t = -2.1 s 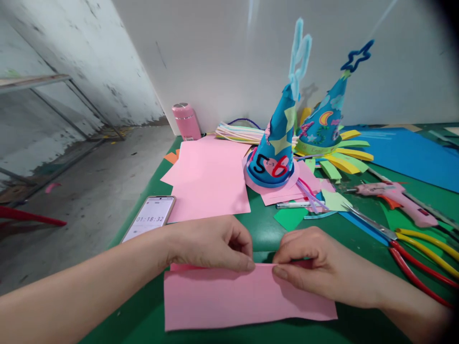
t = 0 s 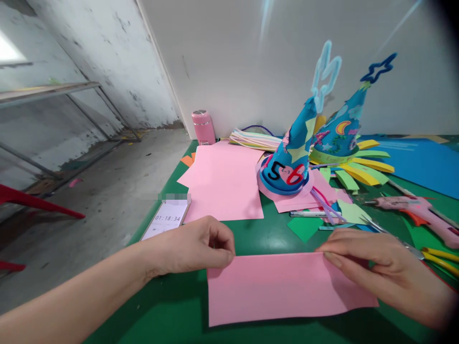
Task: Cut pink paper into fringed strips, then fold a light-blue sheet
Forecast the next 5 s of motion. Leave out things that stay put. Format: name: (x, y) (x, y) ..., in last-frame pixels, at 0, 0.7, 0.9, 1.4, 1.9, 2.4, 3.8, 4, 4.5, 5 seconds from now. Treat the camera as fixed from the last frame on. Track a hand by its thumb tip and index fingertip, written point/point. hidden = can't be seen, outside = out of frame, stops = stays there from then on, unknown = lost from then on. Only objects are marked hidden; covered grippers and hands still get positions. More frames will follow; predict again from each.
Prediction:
folded pink paper: (287, 285) (304, 302) (300, 300) (288, 286) (285, 282) (287, 281) (278, 272) stops
left hand: (226, 261)/(224, 274) (222, 262)/(214, 271) (212, 249)/(207, 260) (261, 304)/(277, 277) (268, 299)/(274, 278) (252, 297)/(264, 290) (244, 269)/(241, 275) (242, 267)/(240, 274) (241, 264)/(239, 273) (241, 263)/(238, 274)
right hand: (331, 257)/(322, 267) (346, 264)/(341, 277) (329, 266)/(329, 280) (315, 263)/(303, 264) (320, 316)/(302, 286) (340, 303)/(323, 287) (322, 268)/(329, 280) stops

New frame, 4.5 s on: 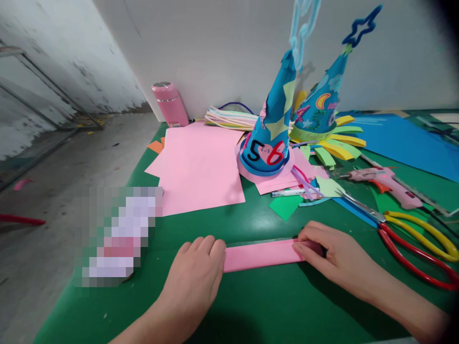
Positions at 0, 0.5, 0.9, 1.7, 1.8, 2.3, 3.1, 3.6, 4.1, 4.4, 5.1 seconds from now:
left hand: (220, 254)/(220, 262) (220, 253)/(219, 263) (220, 253)/(219, 262) (220, 269)/(217, 283) (220, 268)/(214, 284) (219, 266)/(205, 283) (219, 283)/(253, 272) (228, 281)/(251, 263) (279, 307)/(271, 258) (293, 323)/(285, 259) (290, 329)/(286, 261)
right hand: (300, 247)/(306, 257) (300, 246)/(307, 256) (301, 249)/(306, 256) (308, 255)/(319, 269) (306, 249)/(322, 263) (302, 246)/(325, 259) stops

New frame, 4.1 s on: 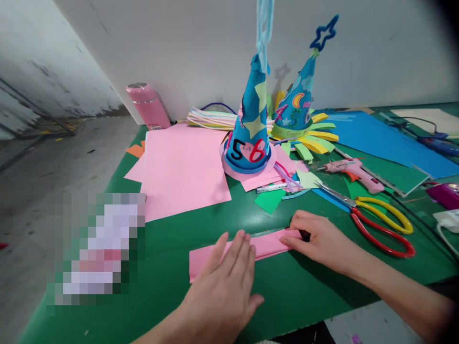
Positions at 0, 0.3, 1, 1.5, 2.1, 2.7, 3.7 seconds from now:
left hand: (265, 295)/(257, 251) (278, 309)/(270, 250) (275, 313)/(271, 252) (275, 312)/(271, 251) (280, 317)/(272, 253) (237, 337)/(233, 264) (267, 322)/(262, 256)
right hand: (285, 238)/(302, 246) (285, 238)/(304, 245) (284, 239)/(305, 245) (297, 228)/(310, 239) (272, 317)/(265, 265) (275, 318)/(264, 263) (271, 308)/(259, 266)

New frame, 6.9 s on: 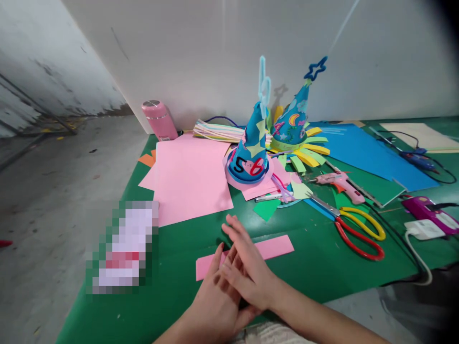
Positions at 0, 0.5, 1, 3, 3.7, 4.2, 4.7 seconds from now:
folded pink paper: (245, 256) (244, 256) (245, 261) (245, 230) (217, 270) (238, 258) (241, 259)
left hand: (256, 308)/(259, 262) (258, 304)/(255, 253) (247, 264)/(246, 246) (184, 181)/(190, 181) (236, 245)/(229, 260) (202, 257)/(196, 272) (194, 234)/(201, 237)
right hand: (227, 271)/(226, 229) (278, 247)/(271, 224) (270, 266)/(269, 255) (240, 249)/(237, 265) (249, 237)/(241, 241) (267, 234)/(281, 248) (272, 236)/(282, 251)

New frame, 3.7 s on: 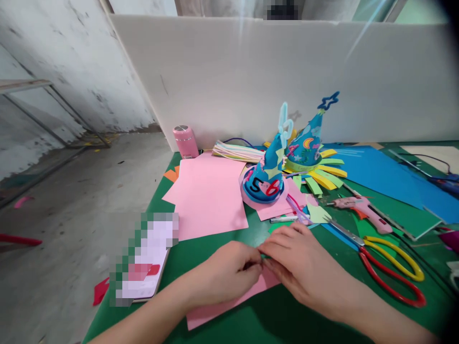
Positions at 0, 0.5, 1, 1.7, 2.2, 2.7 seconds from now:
folded pink paper: (240, 291) (261, 281) (262, 283) (249, 297) (258, 308) (290, 280)
left hand: (258, 267)/(251, 283) (226, 275)/(220, 291) (220, 251)/(225, 255) (243, 286)/(228, 299) (246, 298)/(234, 308) (205, 268)/(199, 288)
right hand: (270, 260)/(262, 264) (289, 259)/(304, 276) (293, 261)/(305, 279) (292, 271)/(301, 289) (281, 292)/(273, 282) (302, 267)/(318, 286)

